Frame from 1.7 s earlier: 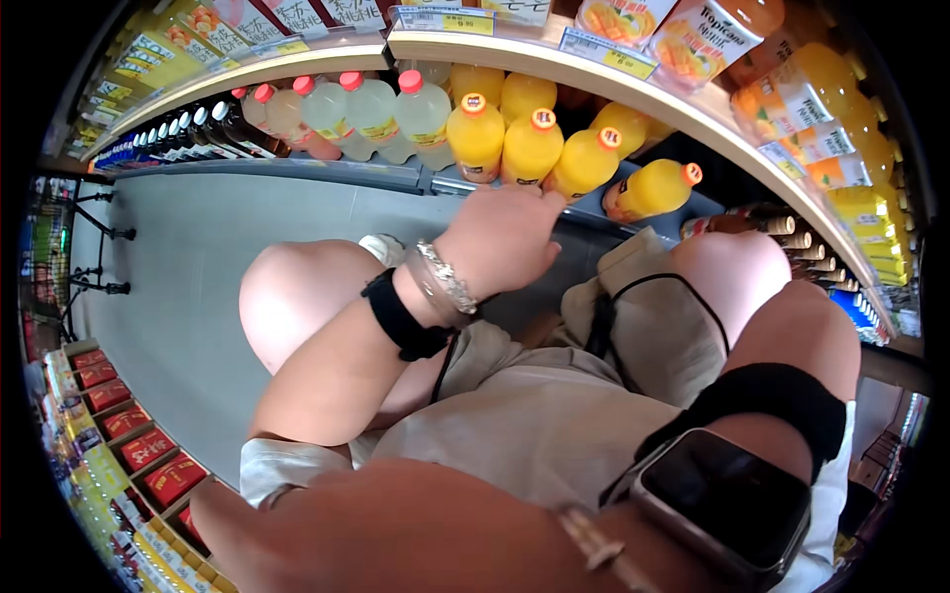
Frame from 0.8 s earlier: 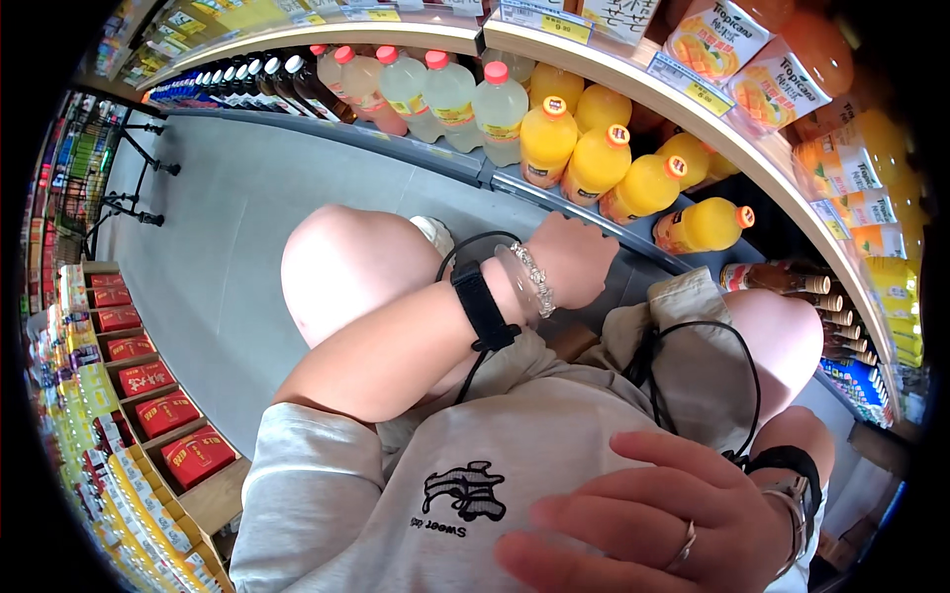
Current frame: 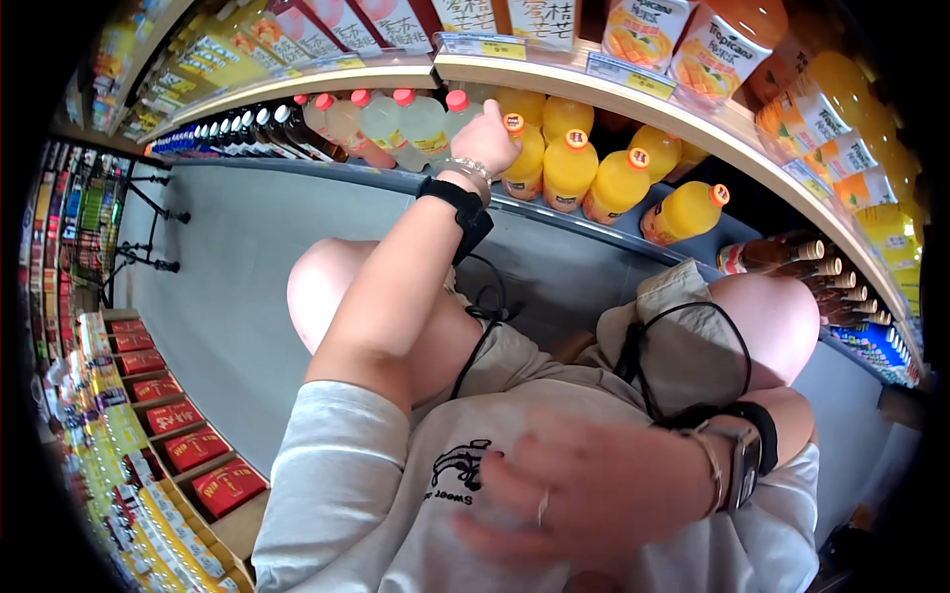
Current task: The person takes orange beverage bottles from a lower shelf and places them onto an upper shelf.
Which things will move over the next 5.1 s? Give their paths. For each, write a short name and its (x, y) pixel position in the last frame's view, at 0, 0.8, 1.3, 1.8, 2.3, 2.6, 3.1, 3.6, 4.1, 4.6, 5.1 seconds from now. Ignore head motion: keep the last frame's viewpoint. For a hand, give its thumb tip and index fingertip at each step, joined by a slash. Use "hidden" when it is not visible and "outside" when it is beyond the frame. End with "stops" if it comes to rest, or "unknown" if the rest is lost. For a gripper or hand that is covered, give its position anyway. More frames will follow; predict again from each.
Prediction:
orange juice bottle: (522, 157) (518, 162) (495, 228) (475, 214) (487, 201) stops
orange juice bottle: (568, 170) (568, 170) (568, 170) (568, 170) (568, 170) (572, 176) (517, 198) (512, 231) (519, 224) (516, 227) (523, 239)
left hand: (518, 143)/(499, 113) (478, 119)/(453, 117) (475, 200)/(453, 198) (455, 193)/(435, 188) (551, 154)/(530, 124) (578, 157)/(556, 140) (507, 173)/(486, 159) (499, 229)/(489, 212) (504, 218)/(494, 202) (497, 228)/(486, 206) (488, 242)/(490, 228)
right hand: (539, 503)/(472, 509) (576, 371)/(553, 348) (573, 383)/(564, 364) (572, 378)/(562, 361) (565, 383)/(546, 363) (565, 378)/(552, 358) (568, 377)/(547, 354) (568, 378)/(557, 360) stops

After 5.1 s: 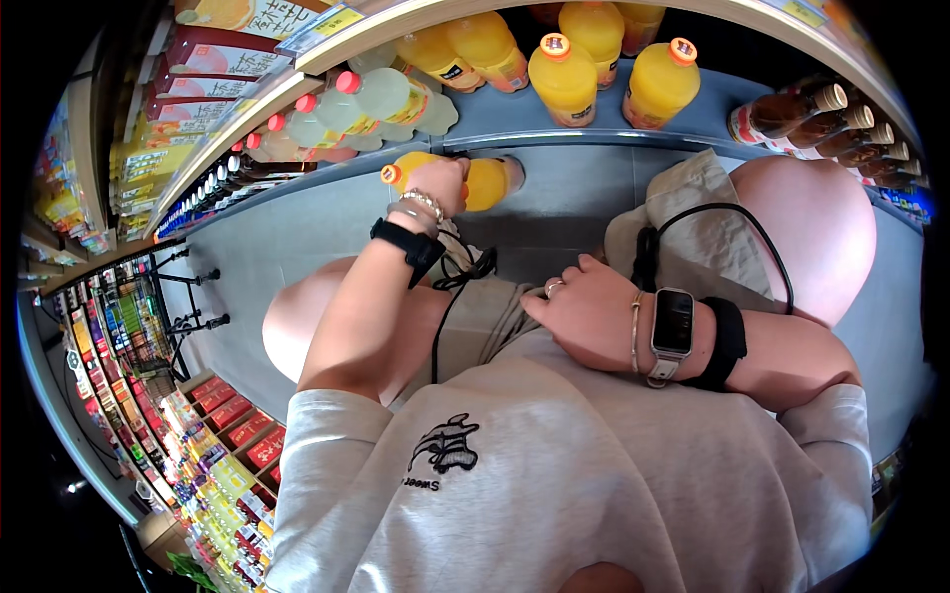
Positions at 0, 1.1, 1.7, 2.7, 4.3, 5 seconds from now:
orange juice bottle: (485, 181) (478, 172) (475, 169) stops
orange juice bottle: (563, 80) (563, 80) (563, 80) (563, 80) (552, 119) (520, 178)
orange juice bottle: (488, 50) (488, 50) (488, 50) (499, 52) (528, 240) (458, 224)
left hand: (460, 194)/(459, 179) (451, 174)/(446, 155) (447, 175)/(444, 152) (484, 23)/outside (537, 218)/(524, 203) (459, 207)/(443, 204)
right hand: (571, 330)/(549, 308) (564, 333)/(541, 311) (566, 330)/(542, 307) (559, 311)/(542, 286) (553, 73)/(571, 52) (531, 172)/(524, 154)

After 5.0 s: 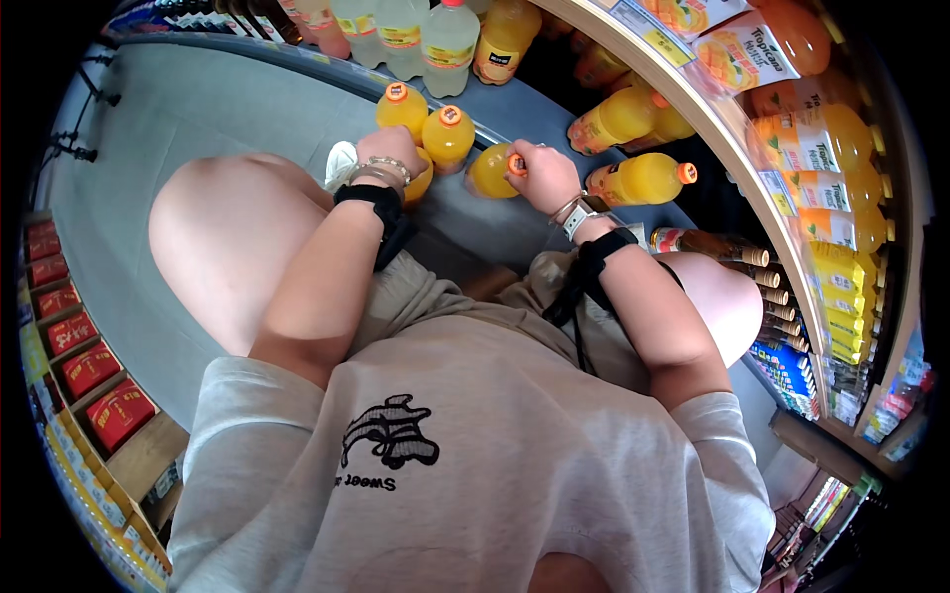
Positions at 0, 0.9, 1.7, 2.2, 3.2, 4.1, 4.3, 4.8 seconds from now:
orange juice bottle: (638, 181) (638, 181) (638, 181) (638, 181) (638, 181) (644, 191) (637, 208) (576, 215)
orange juice bottle: (505, 40) (502, 38) (542, 90) (578, 130) (535, 192) stops
orange juice bottle: (414, 175) (391, 160) (400, 172) stops
left hand: (420, 162)/(403, 151) (416, 149)/(410, 147) (496, 213)/(495, 212) (491, 202)/(491, 203) (492, 232)/(489, 227) stops
right hand: (508, 173)/(513, 156) (518, 20)/(533, 11) (565, 78)/(586, 71) (611, 114)/(635, 113) (559, 185)/(563, 165) (680, 183)/(695, 195) (676, 190)/(691, 202) (594, 213)/(610, 201)

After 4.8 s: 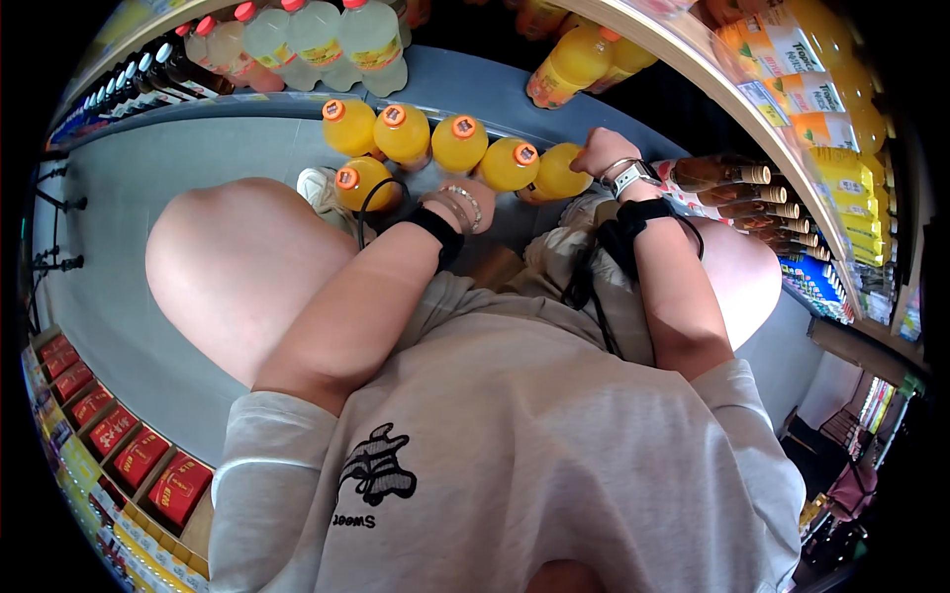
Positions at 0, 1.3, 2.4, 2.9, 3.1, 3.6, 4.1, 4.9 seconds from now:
orange juice bottle: (560, 173) (486, 225) (398, 223) (387, 228) (382, 231) (378, 232) (382, 226) (382, 226)
orange juice bottle: (508, 165) (508, 165) (508, 165) (508, 165) (508, 165) (508, 165) (500, 167) (417, 189)
left hand: (483, 217)/(478, 207) (414, 62)/(405, 46) unknown
right hand: (576, 168)/(590, 150) (499, 232)/(500, 211) (405, 228)/(404, 212) (392, 230)/(386, 221) (390, 234)/(383, 225) (392, 238)/(381, 227) (515, 177)/(520, 152) (437, 193)/(435, 175)

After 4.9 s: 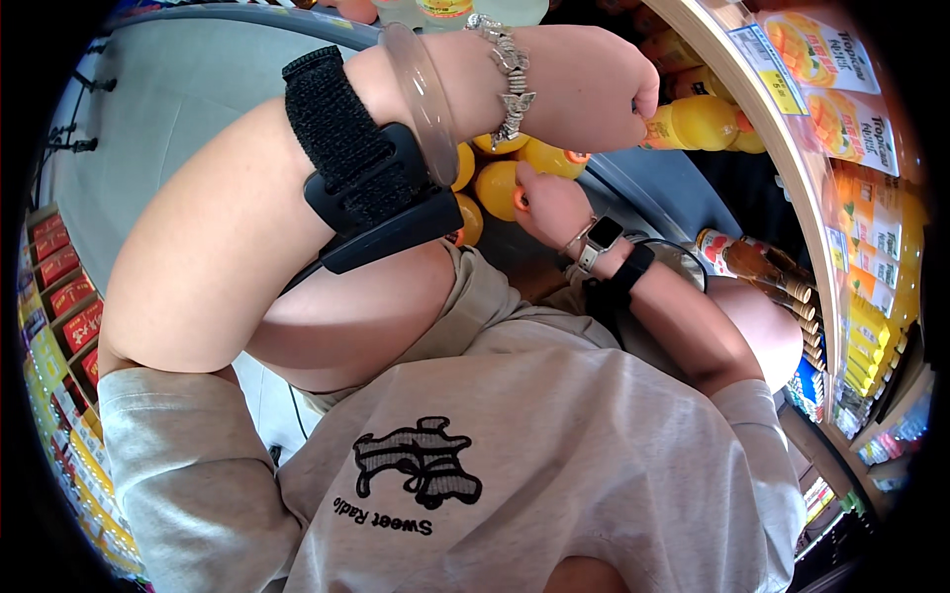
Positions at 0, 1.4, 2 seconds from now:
orange juice bottle: (692, 125) (681, 161) (560, 244)
left hand: (633, 136)/(631, 110) (564, 137)/(566, 105) (538, 154)/(558, 115)
right hand: (520, 202)/(525, 182) (709, 145)/(728, 153) (574, 270)/(575, 252)

